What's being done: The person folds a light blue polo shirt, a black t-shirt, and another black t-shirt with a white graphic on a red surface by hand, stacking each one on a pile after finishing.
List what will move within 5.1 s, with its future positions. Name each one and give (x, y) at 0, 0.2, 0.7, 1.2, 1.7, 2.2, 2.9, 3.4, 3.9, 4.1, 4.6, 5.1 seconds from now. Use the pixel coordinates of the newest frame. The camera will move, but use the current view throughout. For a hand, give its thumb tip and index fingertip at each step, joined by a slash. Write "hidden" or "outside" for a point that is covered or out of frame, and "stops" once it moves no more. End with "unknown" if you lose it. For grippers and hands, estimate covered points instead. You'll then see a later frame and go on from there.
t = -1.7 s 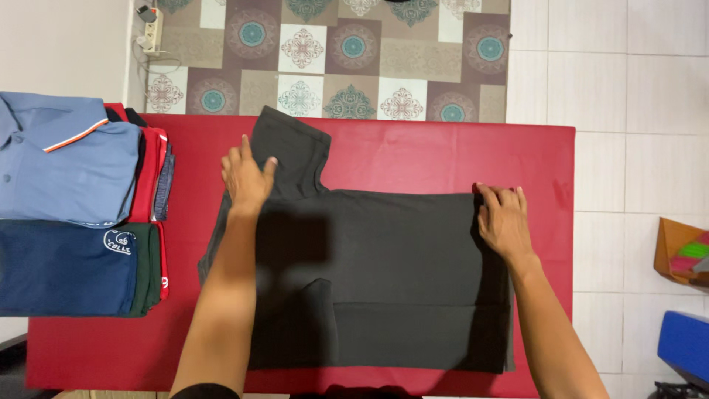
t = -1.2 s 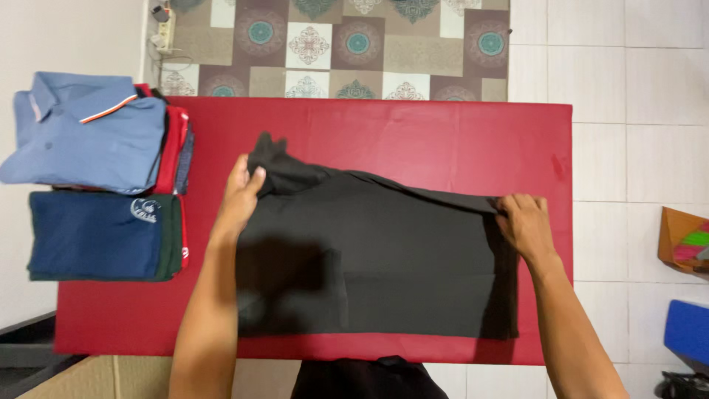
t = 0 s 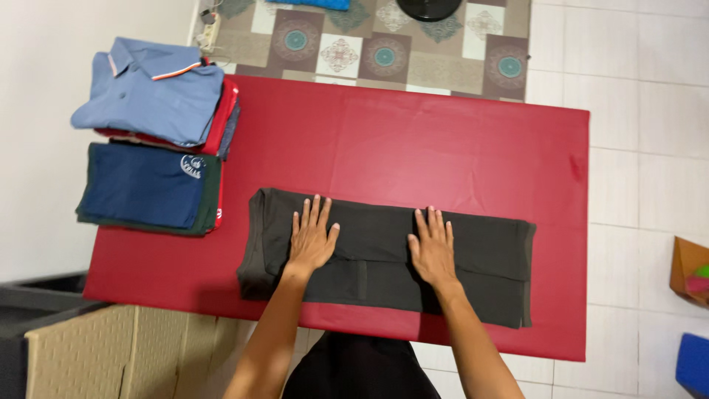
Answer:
left hand: (337, 225)/(326, 198) (295, 217)/(278, 195) (290, 273)/(286, 255) (280, 269)/(278, 259) (300, 243)/(288, 244) (349, 211)/(356, 202) (291, 232)/(289, 209) (297, 233)/(309, 210) (323, 236)/(336, 210) (387, 222)/(405, 213) (537, 234)/(550, 232) (527, 228)/(522, 229)
right hand: (415, 237)/(423, 212) (449, 237)/(463, 211) (387, 239)/(385, 220) (341, 236)/(341, 229) (331, 261)/(334, 253) (346, 265)/(365, 251) (322, 266)/(331, 253) (329, 256)/(333, 236) (364, 247)/(384, 228) (459, 268)/(483, 256) (533, 272)/(553, 279) (527, 270)/(532, 276)

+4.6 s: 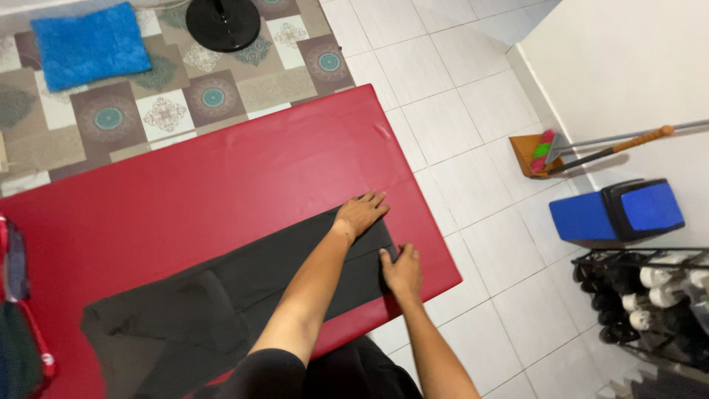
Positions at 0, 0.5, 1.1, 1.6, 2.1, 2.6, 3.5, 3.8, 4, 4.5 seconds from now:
plain charcoal-black t-shirt: (249, 305) (254, 308) (213, 315) (186, 324) (187, 322) (192, 316) (192, 316) (192, 316) (201, 309) (199, 299)
left hand: (375, 214)/(385, 207) (370, 212)/(367, 214) (279, 236)/(268, 230) (94, 325)/(89, 301) (110, 326)/(69, 307) (155, 325)/(122, 305) (193, 319)/(154, 293) (254, 260)/(240, 264) (258, 248)/(256, 253) (157, 274)/(162, 273)
right hand: (383, 250)/(403, 246) (380, 250)/(392, 251) (281, 286)/(296, 276) (137, 396)/(126, 352) outside/(93, 394) (197, 282)/(201, 256) (222, 326)/(226, 289) (249, 317)/(267, 303) (258, 304)/(266, 292) (186, 347)/(193, 326)

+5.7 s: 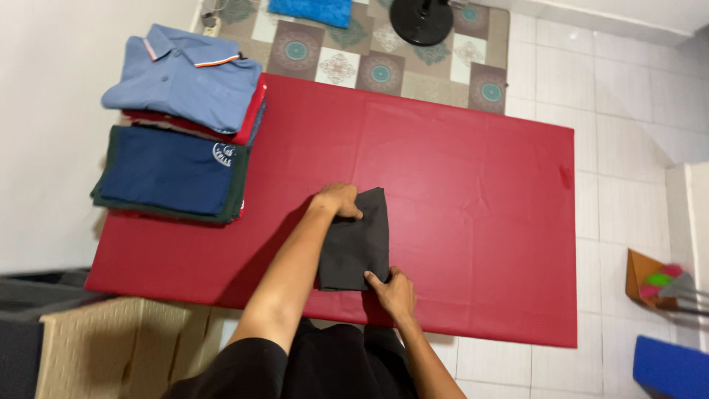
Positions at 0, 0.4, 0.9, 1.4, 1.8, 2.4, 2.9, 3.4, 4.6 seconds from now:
plain charcoal-black t-shirt: (357, 242) (342, 232) (201, 176) (183, 162) (175, 177) stops
left hand: (356, 217)/(347, 204) (320, 218)/(323, 202) (165, 165)/(149, 139) (148, 154)/(133, 139) (187, 160)/(181, 137) (199, 169)/(196, 142) (47, 239)/(35, 223) outside outside
right hand: (367, 275)/(388, 278) (388, 240)/(377, 235) (251, 181)/(260, 160) (231, 170)/(263, 145) (201, 174)/(194, 143) (202, 184)/(202, 154) (147, 217)/(133, 177) outside outside

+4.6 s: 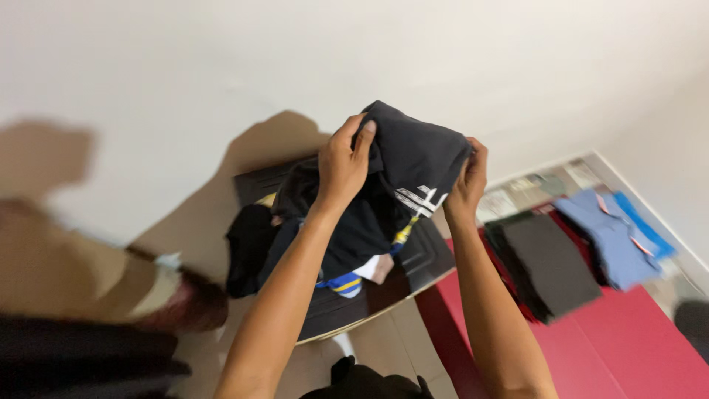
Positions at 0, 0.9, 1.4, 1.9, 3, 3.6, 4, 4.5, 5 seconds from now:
black t-shirt with white graphic: (404, 172) outside outside outside outside outside outside outside outside
left hand: (373, 121)/(372, 113) (669, 359)/(652, 352) outside/(582, 398) outside (553, 373)/(548, 340) (572, 280)/(567, 279) (548, 311)/(541, 292) (533, 333)/(532, 329) (559, 327)/(556, 317)
right hand: (461, 152)/(457, 142) outside outside outside outside outside outside outside outside

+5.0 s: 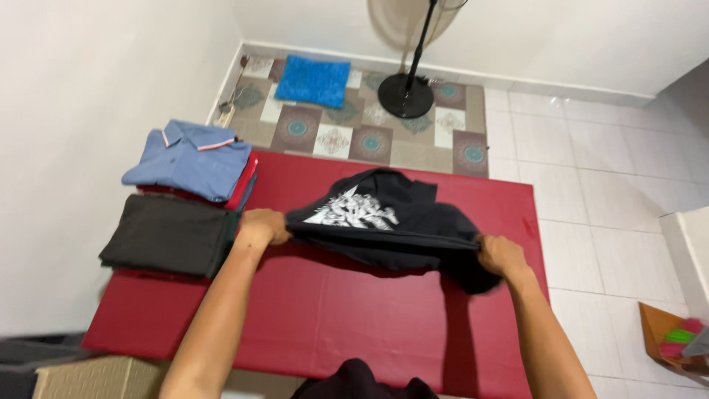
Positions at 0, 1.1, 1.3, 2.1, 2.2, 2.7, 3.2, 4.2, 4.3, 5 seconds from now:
black t-shirt with white graphic: (390, 227) (401, 234) (395, 249) (384, 276) (382, 272) (381, 274) (377, 271) (377, 271) (377, 271) (377, 278)
left hand: (294, 238)/(293, 227) (306, 313)/(324, 291) (294, 334)/(318, 320) outside/(300, 367) (293, 372)/(285, 367) (261, 316)/(250, 312) (319, 315)/(307, 293) (334, 286)/(327, 264) (309, 274)/(298, 253) (296, 174)/(289, 173)
right hand: (480, 250)/(476, 244) (510, 292)/(503, 268) (502, 322)/(491, 312) (492, 377)/(489, 369) (493, 372)/(491, 365) (500, 347)/(508, 347) (452, 320)/(470, 304) (419, 289)/(432, 267) (454, 281)/(469, 262) (467, 196)/(478, 203)

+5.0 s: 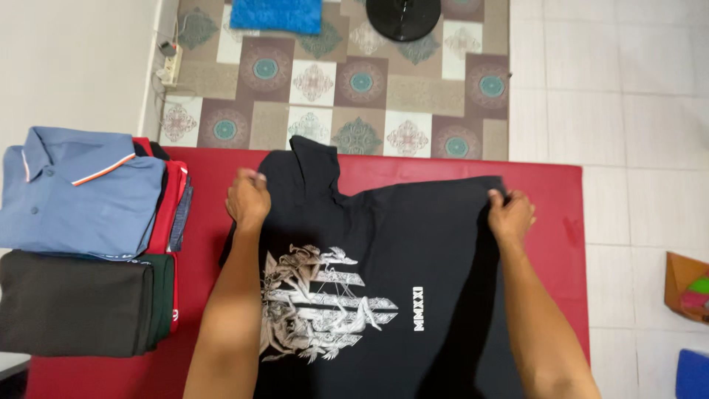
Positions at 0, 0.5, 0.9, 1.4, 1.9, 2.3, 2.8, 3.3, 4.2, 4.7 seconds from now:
black t-shirt with white graphic: (377, 294) (374, 288) (374, 288) (374, 288) (374, 288) (374, 288) (374, 288) (380, 284) (375, 321) (381, 318)
left hand: (265, 181)/(256, 178) (357, 227)/(345, 203) (289, 223)/(271, 202) (297, 289)/(279, 265) (297, 319)/(279, 299) (342, 352)/(326, 323) (305, 376)/(244, 354) (235, 309)/(222, 294) (324, 380)/(299, 350) (264, 388)/(225, 372)
right hand: (491, 194)/(504, 201) (393, 227)/(407, 199) (487, 224)/(510, 203) (494, 282)/(529, 269) (497, 316)/(529, 302) (435, 351)/(455, 325) (498, 385)/(526, 369) (496, 384)/(524, 368) (442, 376)/(470, 353) (505, 398)/(518, 381)

